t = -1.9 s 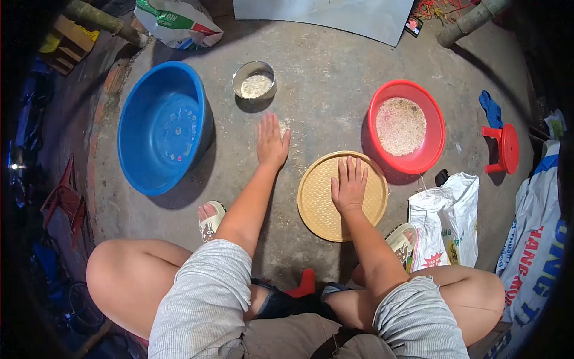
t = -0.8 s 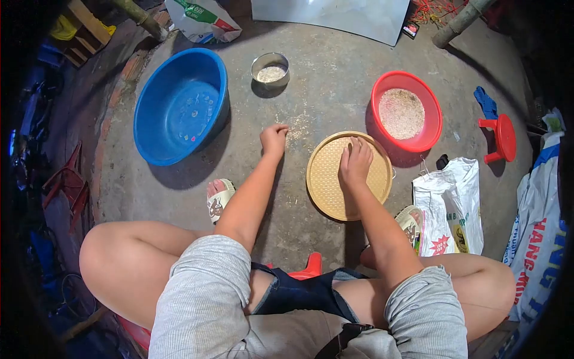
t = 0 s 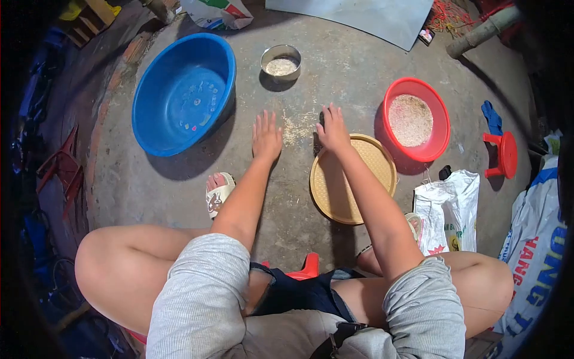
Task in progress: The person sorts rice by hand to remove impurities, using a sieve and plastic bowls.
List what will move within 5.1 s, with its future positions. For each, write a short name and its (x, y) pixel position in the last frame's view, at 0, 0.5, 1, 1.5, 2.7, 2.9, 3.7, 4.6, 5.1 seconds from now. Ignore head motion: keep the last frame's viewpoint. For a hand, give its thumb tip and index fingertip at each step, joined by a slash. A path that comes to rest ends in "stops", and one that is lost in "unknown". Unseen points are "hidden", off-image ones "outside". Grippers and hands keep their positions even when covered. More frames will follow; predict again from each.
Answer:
right hand: (318, 125)/(326, 107) (296, 127)/(298, 108) (293, 148)/(284, 135) (302, 141)/(299, 137) (316, 142)/(319, 124) (322, 144)/(327, 127) (323, 144)/(327, 128) (320, 119)/(304, 121) (309, 54)/(312, 63)

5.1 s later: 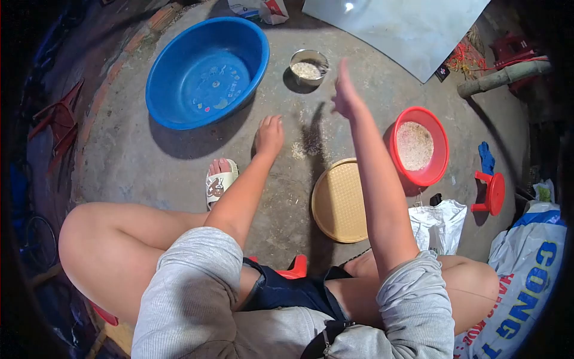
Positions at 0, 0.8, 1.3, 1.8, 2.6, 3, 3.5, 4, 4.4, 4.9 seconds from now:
left hand: (280, 123)/(279, 117) (315, 159)/(314, 143) (311, 145)/(311, 142) (322, 138)/(319, 117) (321, 157)/(323, 153) (335, 139)/(336, 135) (300, 165)/(302, 156) (301, 163)/(298, 157) (298, 160)/(299, 156) (337, 147)/(340, 142)
right hand: (346, 66)/(342, 74) (345, 157)/(354, 142) (348, 148)/(350, 142) (359, 147)/(347, 144) (356, 147)/(344, 146) (346, 141)/(332, 139) (350, 145)/(339, 143) (345, 146)/(334, 145) (341, 147)/(332, 145) (343, 141)/(335, 135)

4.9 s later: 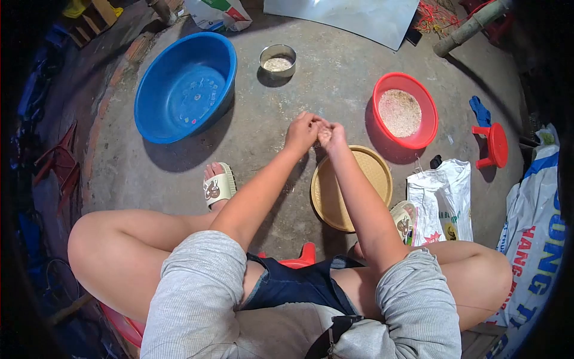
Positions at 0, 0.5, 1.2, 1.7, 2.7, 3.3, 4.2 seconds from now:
left hand: (316, 126)/(318, 121) (308, 154)/(308, 147) (314, 102)/(310, 97) (278, 73)/(288, 68) (275, 130)/(286, 129) (275, 125)/(287, 124) (277, 67)/(289, 66)
right hand: (325, 122)/(317, 119) (336, 128)/(326, 125) (325, 108)/(315, 105) (310, 86)/(311, 75) (297, 145)/(298, 141) (309, 153)/(310, 145) (312, 111)/(311, 105)

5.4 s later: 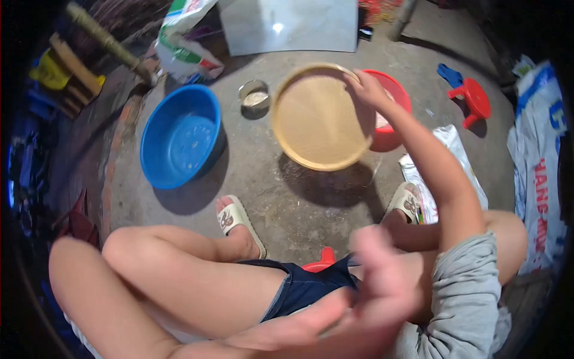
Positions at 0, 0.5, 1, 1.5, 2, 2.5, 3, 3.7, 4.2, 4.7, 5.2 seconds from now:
round yellow woven sieve tray: (323, 117) (316, 43) (349, 35) (330, 9) outside (272, 3) (353, 29) (365, 29) (366, 27) (369, 28) (349, 7)
red plastic bowl: (384, 101) (384, 101) (384, 101) (384, 101) (376, 102) (408, 25) outside outside outside hidden outside
batch of rice grains: (381, 117) (381, 117) (381, 117) (381, 117) (371, 108) (406, 38) (361, 37) (371, 14) (366, 20) (359, 58) (345, 41)
left hand: (256, 306)/(296, 305) (216, 15)/(224, 23) (274, 20)/(282, 21) (268, 5)/(275, 7) outside (228, 17)/(224, 17) (294, 17)/(299, 17) (300, 20)/(305, 22) (301, 17)/(307, 19) (306, 20)/(312, 21) (285, 12)/(291, 13)
right hand: (344, 77)/(348, 79) (402, 17)/(382, 29) (404, 29)/(394, 43) (449, 21)/(442, 27) (381, 116)/(381, 119) (449, 23)/(448, 24) outside outside outside unknown

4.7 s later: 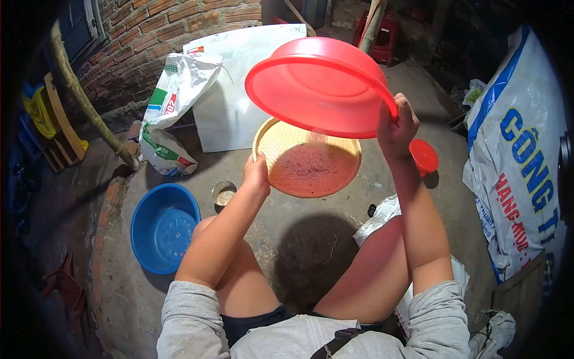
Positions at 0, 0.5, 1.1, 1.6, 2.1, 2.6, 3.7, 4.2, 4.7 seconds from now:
round yellow woven sieve tray: (307, 155) (291, 140) (267, 129) (273, 138) (277, 151) (276, 153) (283, 148) (292, 151) (275, 151)
red plastic bowl: (321, 88) (369, 79) (305, 191) (297, 215) stops
batch of rice grains: (307, 163) (293, 150) (269, 137) (270, 147) (283, 157) (270, 159) (273, 154) (290, 154) (270, 157)
left hand: (260, 150)/(265, 147) (244, 145)/(250, 141) (224, 141)/(229, 137) (227, 136)/(233, 134) (234, 139)/(241, 137) (226, 134)/(237, 137) (231, 136)/(238, 136) (237, 140)/(242, 139) (229, 141)/(233, 140)
right hand: (384, 98)/(392, 110) (412, 102)/(411, 106) (327, 185)/(327, 183) (341, 150)/(334, 155) (325, 130)/(320, 135) (326, 129)/(321, 132) (334, 125)/(331, 128) (334, 128)/(332, 131) (328, 128)/(328, 129)

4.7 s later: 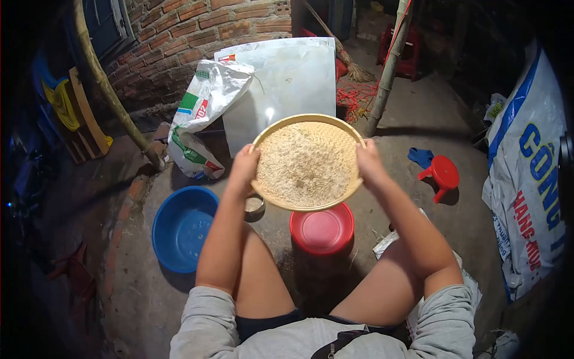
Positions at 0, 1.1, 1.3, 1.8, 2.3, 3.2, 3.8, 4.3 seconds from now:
round yellow woven sieve tray: (307, 162) (272, 170) (270, 169) (276, 159) (300, 147) (305, 145) (292, 158) (306, 163)
batch of rice grains: (302, 168) (258, 165) (255, 166) (270, 164) (291, 150) (296, 148) (303, 161) (307, 165)
left hand: (263, 150)/(267, 149) (278, 188)/(275, 180) (275, 192)/(274, 185) (264, 160)/(264, 156) (233, 163)/(232, 162) (240, 149)/(242, 155) (252, 144)/(258, 148) (262, 148)/(267, 148)
right hand: (358, 143)/(357, 143) (315, 159)/(316, 160) (311, 160)/(313, 161) (310, 158)/(315, 156) (332, 139)/(337, 140) (342, 134)/(344, 135) (338, 146)/(330, 151) (354, 145)/(349, 151)

